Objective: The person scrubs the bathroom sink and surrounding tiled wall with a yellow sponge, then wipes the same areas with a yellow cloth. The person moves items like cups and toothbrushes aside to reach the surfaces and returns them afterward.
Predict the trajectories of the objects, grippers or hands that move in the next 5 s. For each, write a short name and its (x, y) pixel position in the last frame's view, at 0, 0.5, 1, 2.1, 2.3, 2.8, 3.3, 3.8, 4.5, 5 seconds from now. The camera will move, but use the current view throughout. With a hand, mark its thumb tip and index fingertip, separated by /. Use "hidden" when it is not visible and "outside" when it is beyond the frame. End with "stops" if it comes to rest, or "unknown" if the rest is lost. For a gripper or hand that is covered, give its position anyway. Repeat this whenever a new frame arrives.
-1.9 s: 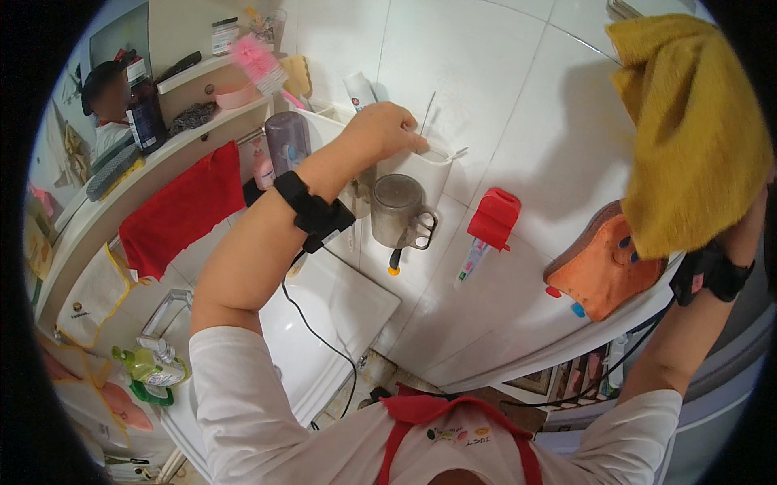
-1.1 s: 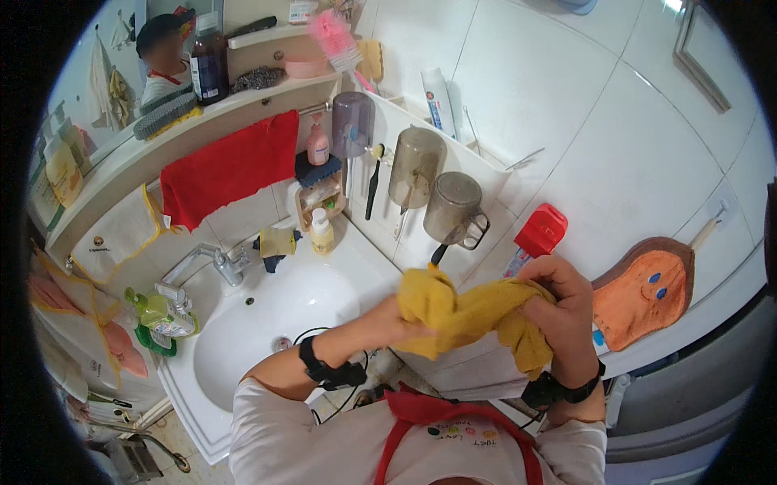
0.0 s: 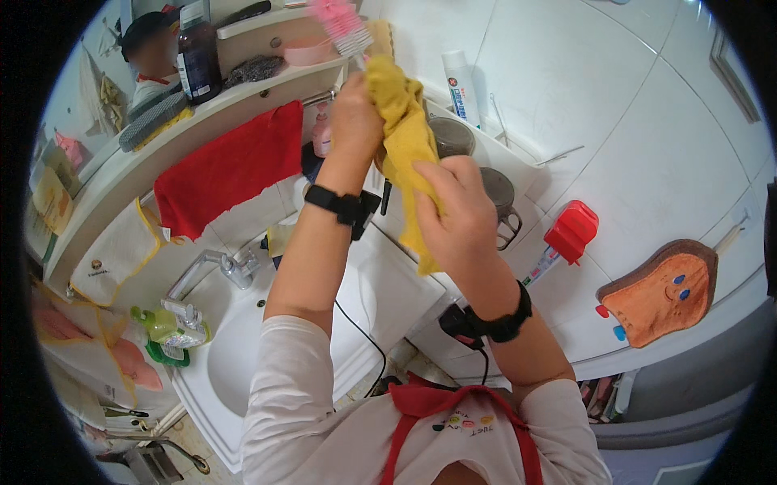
yellow cloth: (407, 145) (409, 149) (404, 131) (539, 232) (530, 273) (486, 328) (500, 274) (491, 268) (499, 318) (445, 304)
left hand: (385, 100)/(383, 88) (415, 119)/(423, 110) (398, 92)/(398, 90) (508, 159)/(506, 141) (496, 239)/(506, 213) (458, 311)/(456, 295) (516, 272)/(509, 245) (504, 263)/(511, 246) (505, 329)/(511, 309) (441, 286)/(439, 273)
right hand: (426, 194)/(422, 171) (399, 198)/(394, 184) (393, 188)/(386, 168) (583, 250)/(592, 230) (563, 316)/(565, 305) (522, 337)/(516, 327) (504, 314)/(503, 304) (485, 312)/(485, 299) (489, 338)/(487, 328) (459, 338)/(454, 330)

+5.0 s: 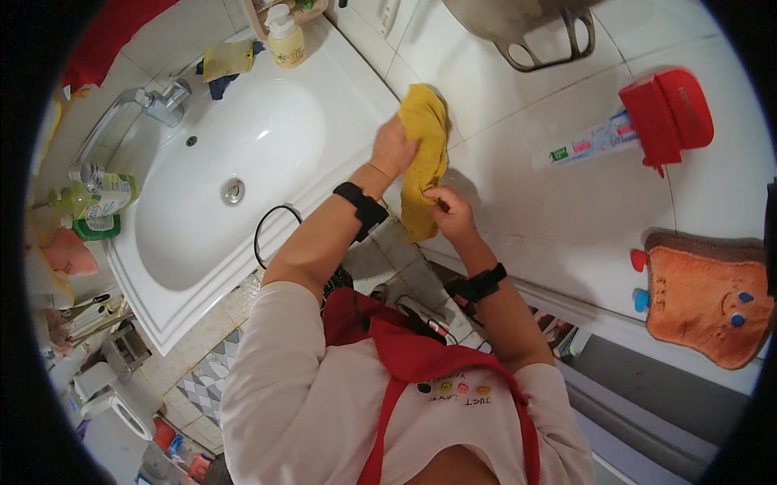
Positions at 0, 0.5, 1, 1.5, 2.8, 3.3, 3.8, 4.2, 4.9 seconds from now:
yellow cloth: (424, 155) (363, 217) (274, 338) (247, 334) (454, 81) (434, 12) outside outside (433, 49)
black toothbrush with orange-yellow tip: (460, 62) (460, 62) (460, 62) (315, 204) (459, 255) (450, 257) (449, 252) (442, 257) (435, 245)
left hand: (422, 127)/(424, 111) (331, 196)/(342, 184) (246, 327)/(257, 321) (250, 335)/(240, 327) (488, 111)/(493, 89) (456, 33)/(476, 14) outside outside (497, 84)/(504, 58)
right hand: (433, 205)/(429, 192) (389, 259)/(381, 250) (341, 255)/(338, 252) (311, 216)/(311, 215) (453, 280)/(456, 271) (448, 274)/(452, 268) (443, 264)/(448, 256) (447, 275)/(451, 265) (441, 272)/(445, 257)

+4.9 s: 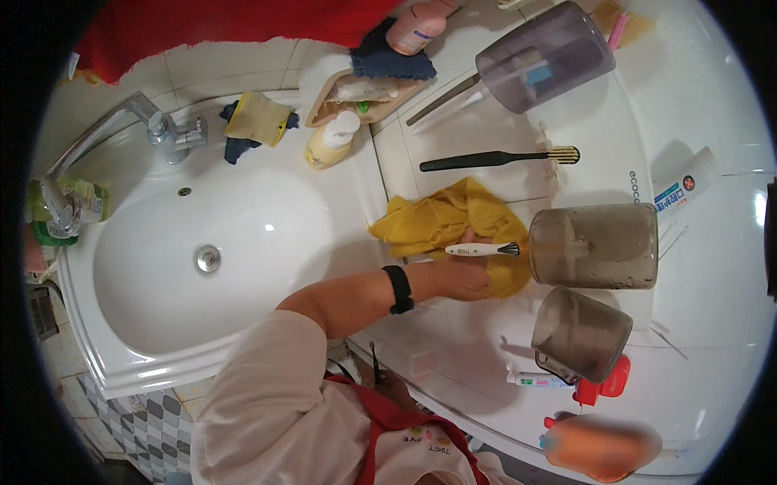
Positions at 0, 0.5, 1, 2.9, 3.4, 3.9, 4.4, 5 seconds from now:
yellow cloth: (452, 224) (400, 143) (397, 194) (367, 152) (385, 170) (373, 182) (386, 257) (361, 265)
black toothbrush with orange-yellow tip: (375, 361) (370, 373) (371, 371) (372, 366) (367, 365) (372, 356) (374, 369) (425, 299)
left hand: (491, 283)/(506, 261) (436, 137)/(426, 120) (430, 190)/(421, 186) (404, 138)/(387, 140) (445, 191)/(429, 166) (418, 188)/(416, 180) (430, 277)/(417, 264) (385, 302)/(382, 288)
right hand: (377, 386)/(381, 372) (366, 393)/(369, 378) (371, 390)/(374, 377) (368, 388)/(371, 374) (370, 387)/(371, 372) (375, 380)/(376, 365) (375, 394)/(377, 379) (414, 344)/(431, 326)

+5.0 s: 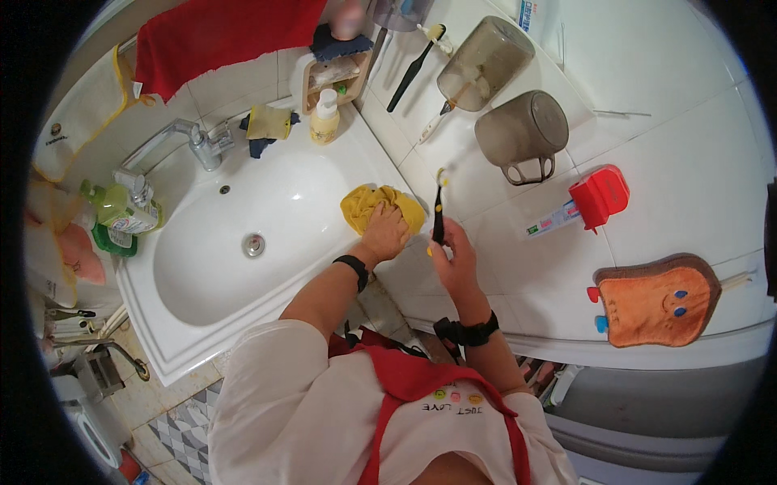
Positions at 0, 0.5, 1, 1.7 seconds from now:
yellow cloth: (380, 209) (382, 211) (382, 211) (386, 160)
black toothbrush with orange-yellow tip: (438, 215) (480, 185) (480, 176) (472, 185)
left hand: (410, 234)/(404, 225) (410, 239)/(410, 223) (410, 240)/(411, 225) (393, 135)/(384, 131)
right hand: (433, 244)/(440, 221) (454, 196)/(472, 180) (453, 175)/(472, 163) (486, 286)/(495, 273)

